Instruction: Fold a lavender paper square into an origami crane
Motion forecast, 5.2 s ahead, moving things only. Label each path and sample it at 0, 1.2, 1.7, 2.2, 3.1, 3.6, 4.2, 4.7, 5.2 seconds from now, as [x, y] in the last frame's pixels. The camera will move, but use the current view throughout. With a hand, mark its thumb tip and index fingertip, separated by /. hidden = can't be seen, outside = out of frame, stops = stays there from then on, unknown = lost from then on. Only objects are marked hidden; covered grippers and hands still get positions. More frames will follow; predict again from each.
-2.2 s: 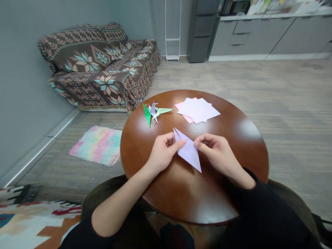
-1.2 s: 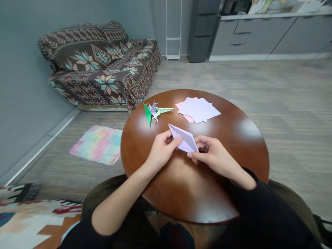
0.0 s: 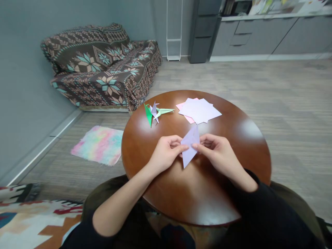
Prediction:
folded lavender origami paper: [190, 145] [189, 135] [183, 139] [185, 140] [188, 144] [188, 136] [188, 140] [188, 135] [188, 136]
left hand: [192, 147]/[189, 148] [177, 129]/[185, 136] [189, 145]/[188, 137] [195, 153]/[194, 140] [189, 143]/[186, 131] [189, 144]/[190, 136] [187, 139]/[191, 139] [189, 143]/[188, 141] [188, 141]/[187, 142]
right hand: [192, 145]/[195, 148] [203, 141]/[198, 142] [194, 147]/[191, 147] [194, 147]/[190, 145] [195, 146]/[196, 142] [195, 144]/[195, 143] [195, 142]/[195, 144] [196, 146]/[195, 143] [194, 148]/[197, 148]

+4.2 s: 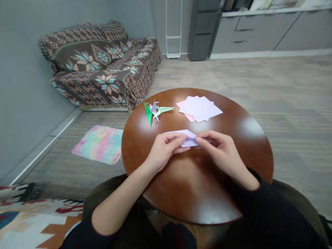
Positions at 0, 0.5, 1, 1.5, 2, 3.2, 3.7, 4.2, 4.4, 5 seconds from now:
left hand: [187, 138]/[191, 137] [190, 141]/[188, 139] [188, 140]/[187, 141] [188, 140]/[186, 143] [190, 141]/[185, 144] [190, 142]/[188, 138] [189, 140]/[185, 139] [190, 139]/[169, 116] [189, 138]/[178, 124] [192, 143]/[188, 143]
right hand: [196, 140]/[195, 142] [196, 144]/[196, 142] [195, 146]/[198, 146] [195, 145]/[198, 149] [195, 145]/[199, 150] [196, 144]/[199, 143] [195, 145]/[197, 144] [190, 148]/[200, 138] [187, 152]/[192, 146] [188, 147]/[189, 157]

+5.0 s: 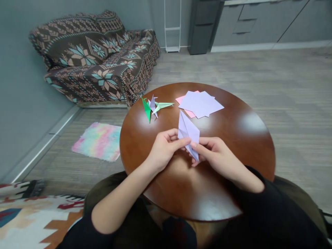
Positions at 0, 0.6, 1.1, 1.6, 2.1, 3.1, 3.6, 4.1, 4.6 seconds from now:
folded lavender origami paper: [189, 134] [192, 131] [188, 128] [184, 127] [175, 132] [189, 132] stops
left hand: [192, 140]/[187, 140] [196, 146]/[193, 142] [197, 141]/[193, 142] [193, 138]/[188, 139] [192, 141]/[188, 137] [189, 136]/[184, 139] [187, 135]/[175, 141] [185, 134]/[180, 133] [186, 135]/[182, 132]
right hand: [188, 144]/[189, 155] [188, 151]/[188, 154] [187, 150]/[188, 154] [188, 153]/[190, 155] [194, 141]/[194, 142] [201, 134]/[202, 138] [201, 135]/[201, 140] [201, 136]/[201, 138] [202, 134]/[204, 142]

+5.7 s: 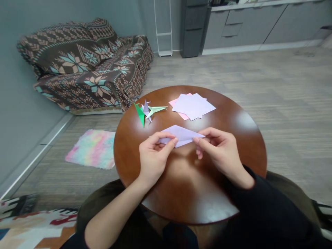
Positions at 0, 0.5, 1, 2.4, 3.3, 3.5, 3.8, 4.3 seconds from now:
folded lavender origami paper: [179, 136] [178, 135] [178, 136] [185, 146] [184, 147] [186, 148] stops
left hand: [178, 139]/[175, 138] [177, 138]/[173, 136] [177, 139]/[173, 137] [180, 147]/[179, 151] [177, 159]/[183, 152] [183, 165]/[185, 151] [184, 164]/[186, 150] [188, 169]/[193, 155]
right hand: [193, 139]/[195, 141] [195, 136]/[196, 141] [200, 131]/[197, 133] [190, 147]/[191, 150] [189, 149]/[191, 151] [188, 149]/[192, 151] [193, 153]/[198, 153] [203, 163]/[209, 163]

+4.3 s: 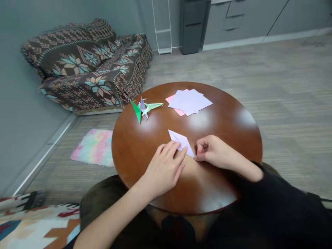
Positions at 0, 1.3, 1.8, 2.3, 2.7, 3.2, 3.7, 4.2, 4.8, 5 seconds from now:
folded lavender origami paper: [183, 144] [183, 143] [182, 143] [188, 155] [185, 154] [185, 153] [186, 157] stops
left hand: [182, 164]/[188, 150] [183, 165]/[186, 150] [182, 165]/[186, 150] [184, 164]/[187, 161] [174, 164]/[180, 160] [178, 173]/[180, 154] [176, 172]/[181, 153] [176, 172]/[182, 154] stops
right hand: [197, 157]/[203, 157] [190, 151]/[194, 152] [198, 158]/[203, 159] [189, 146]/[189, 148] [189, 148]/[189, 150] [184, 147]/[186, 146] [184, 148]/[185, 149] [187, 150]/[189, 151] [192, 152]/[195, 153] [196, 154]/[200, 154]

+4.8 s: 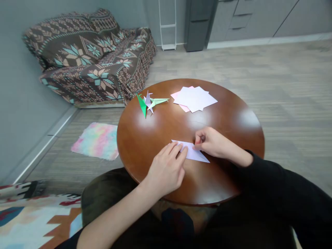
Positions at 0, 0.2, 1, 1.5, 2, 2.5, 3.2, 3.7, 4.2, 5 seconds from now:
folded lavender origami paper: [191, 151] [192, 152] [188, 145] [187, 147] [186, 147] [187, 148] [183, 152] [182, 139] stops
left hand: [181, 165]/[188, 149] [180, 165]/[188, 149] [184, 151]/[187, 150] [179, 153]/[183, 150] [180, 146]/[177, 148] [184, 154]/[185, 150] [178, 148]/[178, 146] [175, 136]/[181, 133] [178, 136]/[182, 136] [177, 140]/[181, 137]
right hand: [196, 147]/[199, 148] [200, 149]/[204, 149] [194, 152]/[191, 153] [192, 149]/[194, 153] [195, 146]/[196, 150] [195, 149]/[194, 154] [190, 147]/[191, 149] [191, 138]/[185, 137] [189, 139]/[184, 141] [188, 139]/[181, 139]

